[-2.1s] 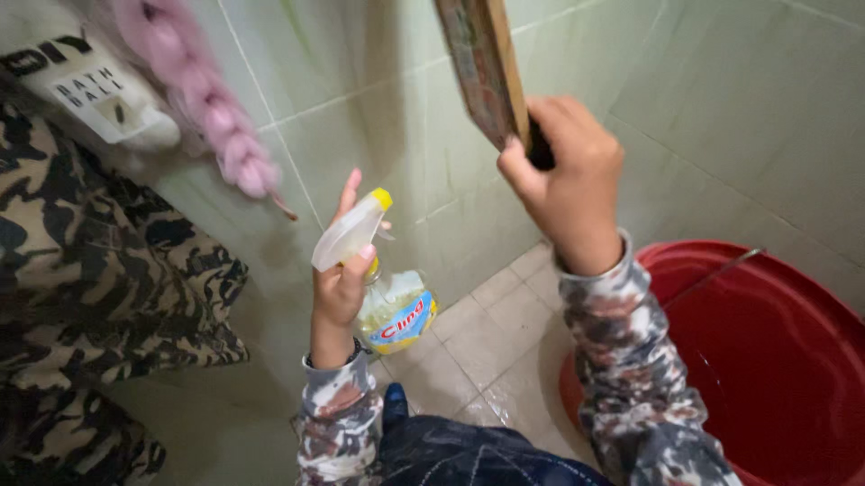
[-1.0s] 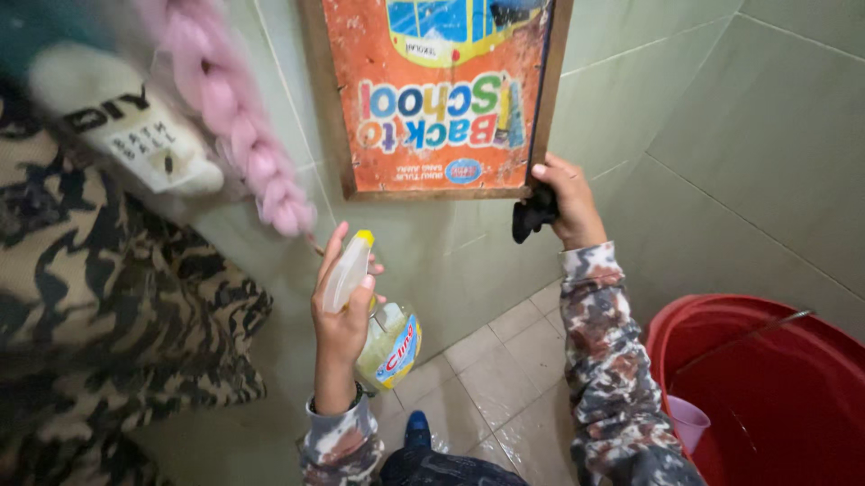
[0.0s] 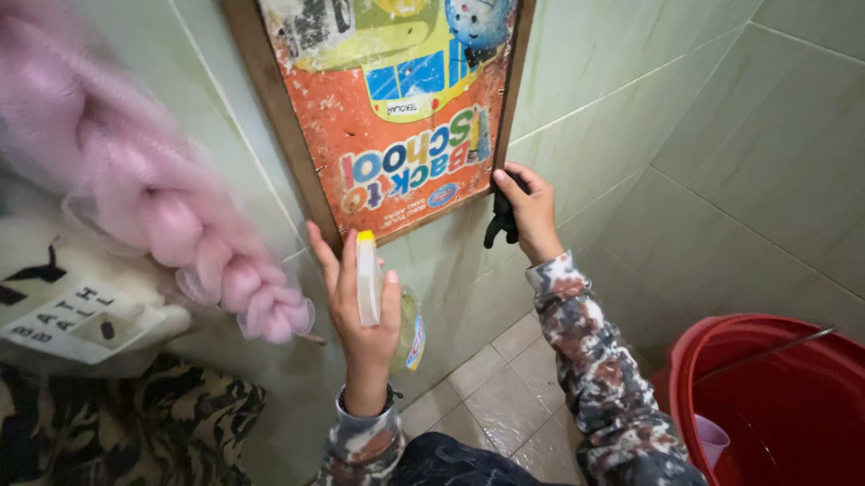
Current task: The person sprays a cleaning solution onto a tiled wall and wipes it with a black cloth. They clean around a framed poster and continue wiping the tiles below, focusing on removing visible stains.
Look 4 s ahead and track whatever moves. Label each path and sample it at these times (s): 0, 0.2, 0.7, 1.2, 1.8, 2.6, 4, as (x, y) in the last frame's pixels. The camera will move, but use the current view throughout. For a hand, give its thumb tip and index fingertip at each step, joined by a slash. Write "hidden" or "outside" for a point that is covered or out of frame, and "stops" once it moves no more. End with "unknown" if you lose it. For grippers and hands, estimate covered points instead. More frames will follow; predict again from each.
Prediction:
spray bottle with yellow nozzle: (392, 308) (392, 305) (390, 306) (407, 299) (417, 292) (459, 275) (466, 279)
black cloth: (503, 216) (502, 213) (513, 187) (453, 222) (467, 210) (496, 203) (523, 191)
wood-framed Back to School poster: (395, 88) (387, 91) (389, 109) stops
left hand: (389, 274)/(354, 230) (387, 272)/(342, 230) (390, 278)/(341, 231) (422, 289)/(396, 234) (432, 284)/(411, 238) (466, 259)/(432, 224) (468, 258)/(434, 225)
right hand: (498, 173)/(496, 167) (496, 175)/(496, 168) (525, 172)/(545, 144) (448, 235)/(452, 201) (470, 210)/(477, 187) (485, 207)/(486, 185) (512, 189)/(516, 170)

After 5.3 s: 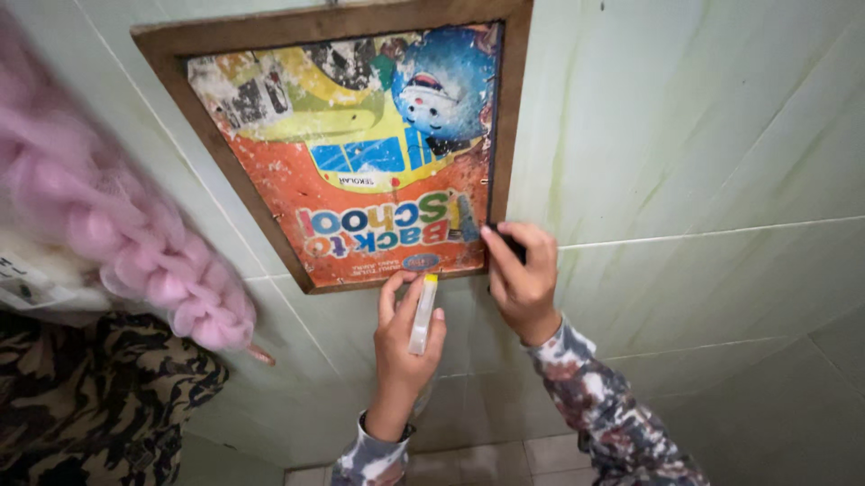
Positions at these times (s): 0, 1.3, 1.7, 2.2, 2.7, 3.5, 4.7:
spray bottle with yellow nozzle: (420, 331) (422, 336) (421, 336) (422, 340) (422, 340) (422, 340) (287, 337)
black cloth: (510, 244) (522, 207) (520, 204) (529, 116) (526, 124) (547, 126) (528, 38)
left hand: (436, 311)/(422, 277) (438, 317)/(425, 278) (437, 319)/(424, 279) (440, 318)/(427, 282) (438, 319)/(425, 281) (440, 321)/(427, 284) (259, 281)/(257, 242)
right hand: (495, 248)/(487, 228) (504, 207)/(493, 186) (502, 208)/(492, 183) (512, 123)/(509, 102) (509, 139)/(498, 100) (523, 126)/(526, 98) (496, 36)/outside

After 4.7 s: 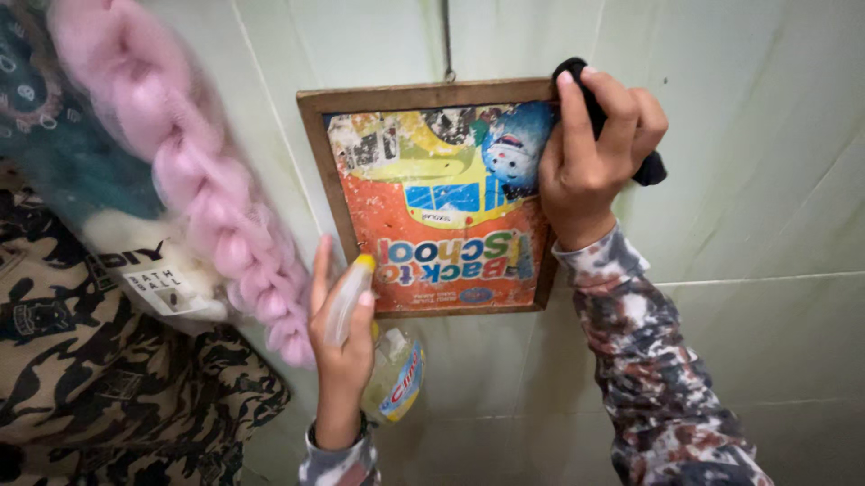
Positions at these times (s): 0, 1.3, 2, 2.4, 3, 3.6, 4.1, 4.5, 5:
spray bottle with yellow nozzle: (381, 348) (345, 370) (336, 413) (347, 417) (344, 425) (446, 461) (493, 450) (533, 435) (547, 434)
black cloth: (600, 115) (403, 226) (421, 278) (423, 307) (431, 327) (472, 432) (520, 433) (510, 408) (501, 409)
left hand: (363, 298)/(362, 267) (337, 331)/(346, 292) (322, 372)/(332, 340) (337, 378)/(346, 347) (328, 390)/(335, 357) (441, 393)/(454, 364) (524, 410)/(489, 345) (494, 412)/(479, 375) (486, 399)/(487, 388)
right hand: (572, 113)/(565, 75) (343, 251)/(317, 223) (371, 298)/(348, 273) (372, 331)/(356, 307) (383, 350)/(365, 325) (449, 444)/(447, 392) (495, 453)/(491, 380) (533, 421)/(523, 365) (541, 421)/(539, 375)

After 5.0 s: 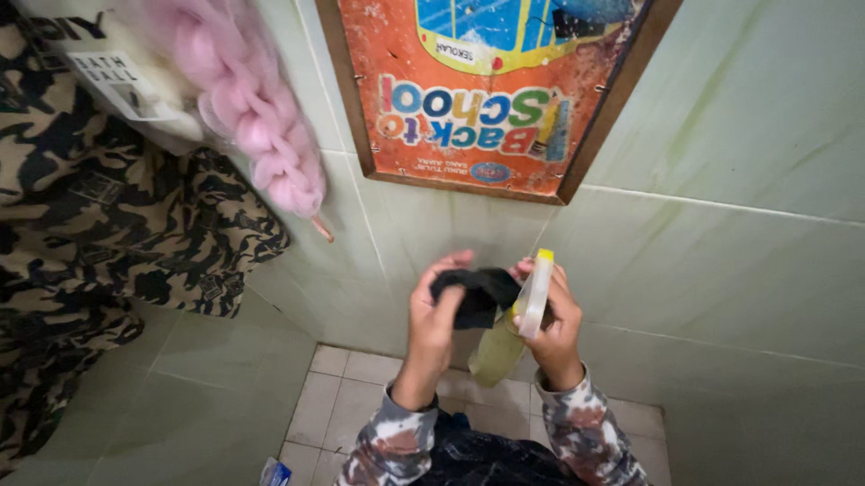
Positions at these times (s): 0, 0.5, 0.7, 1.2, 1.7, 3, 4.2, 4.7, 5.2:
spray bottle with yellow nozzle: (514, 327) (540, 314) (541, 287) (505, 270) (500, 266) (538, 277) (541, 285) (539, 280) (545, 285)
black cloth: (474, 294) (361, 219) (344, 200) (372, 179) (440, 207) (482, 203) (476, 214) (407, 189) (468, 208)
left hand: (460, 282)/(465, 271) (328, 237)/(314, 198) (349, 218)/(308, 179) (388, 191)/(376, 163) (467, 226)/(472, 193) (514, 216)/(531, 191) (495, 228)/(495, 192) (414, 204)/(397, 165) (483, 220)/(476, 187)
right hand: (511, 314)/(524, 268) (542, 297)/(561, 255) (533, 275)/(564, 233) (499, 260)/(530, 216) (497, 255)/(524, 224) (536, 270)/(542, 235) (537, 287)/(532, 248) (535, 286)/(531, 245) (546, 285)/(533, 242)

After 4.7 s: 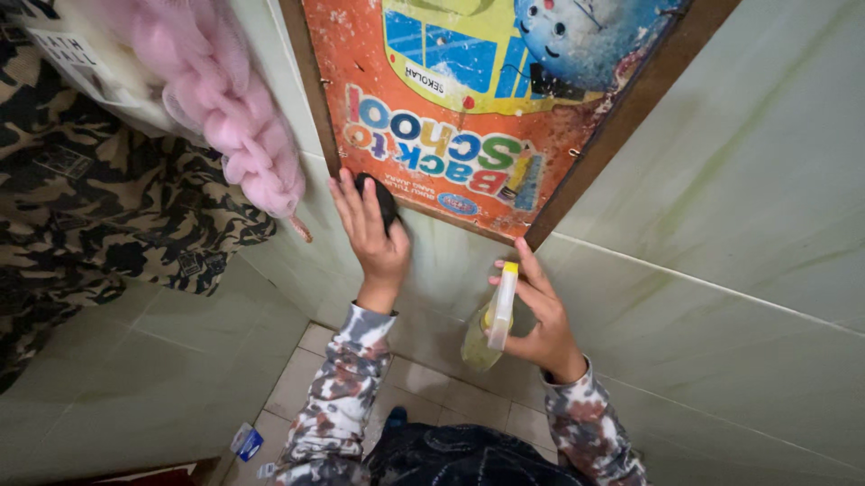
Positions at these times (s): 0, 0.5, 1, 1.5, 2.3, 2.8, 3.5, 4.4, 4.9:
spray bottle with yellow nozzle: (493, 321) (497, 328) (497, 332) (506, 339) (528, 351) (551, 358) (533, 349) stops
black cloth: (377, 203) (438, 232) (350, 210) (439, 245) (449, 243) (495, 289) (547, 251) (568, 234) (611, 205)
left hand: (385, 218)/(367, 178) (456, 245)/(446, 213) (349, 216)/(309, 185) (434, 257)/(428, 224) (453, 260)/(446, 238) (499, 272)/(493, 277) (543, 261)/(557, 232) (552, 245)/(582, 210) (582, 218)/(628, 178)
right hand: (489, 327)/(493, 283) (498, 329)/(494, 280) (495, 334)/(496, 285) (503, 341)/(500, 291) (524, 354)/(514, 303) (542, 363)/(532, 311) (528, 345)/(525, 294) (530, 349)/(523, 299) (530, 346)/(527, 287)

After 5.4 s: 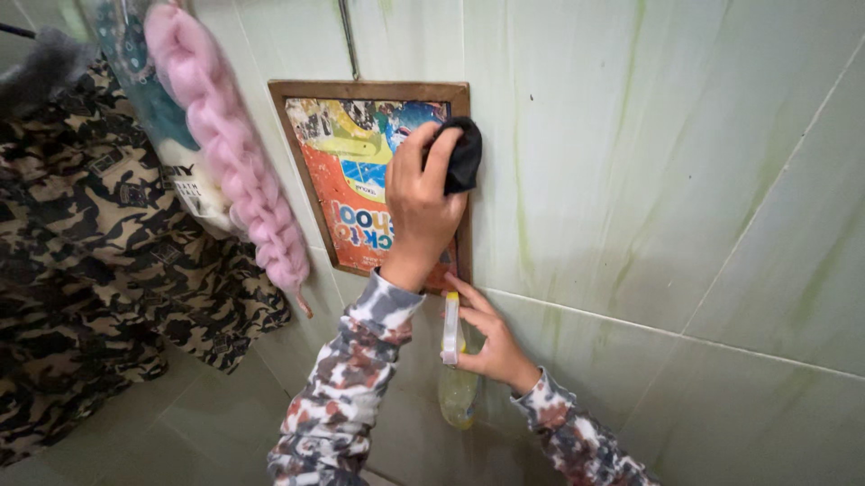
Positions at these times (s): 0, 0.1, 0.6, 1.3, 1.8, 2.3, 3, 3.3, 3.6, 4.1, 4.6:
spray bottle with yellow nozzle: (456, 362) (454, 360) (454, 361) (455, 363) (456, 375) (465, 398) (464, 362) (458, 344) (452, 326) (441, 304) (418, 298)
black cloth: (458, 154) (445, 135) (479, 156) (484, 160) (482, 194) (472, 281) (468, 227) (467, 141) (451, 106) (336, 102) (269, 127)
left hand: (456, 170)/(452, 129) (442, 162)/(435, 112) (467, 175)/(476, 129) (476, 174)/(484, 134) (474, 207)/(481, 174) (466, 293)/(473, 265) (463, 241)/(469, 204) (463, 163)/(464, 111) (455, 139)/(446, 76) (359, 120)/(320, 72) (291, 137)/(249, 100)
right hand: (444, 357)/(442, 316) (444, 355)/(441, 317) (445, 356)/(441, 313) (445, 360)/(439, 318) (449, 370)/(445, 331) (459, 395)/(457, 353) (458, 358)/(455, 314) (447, 340)/(442, 291) (443, 314)/(441, 265) (429, 292)/(429, 239) (405, 276)/(420, 232)

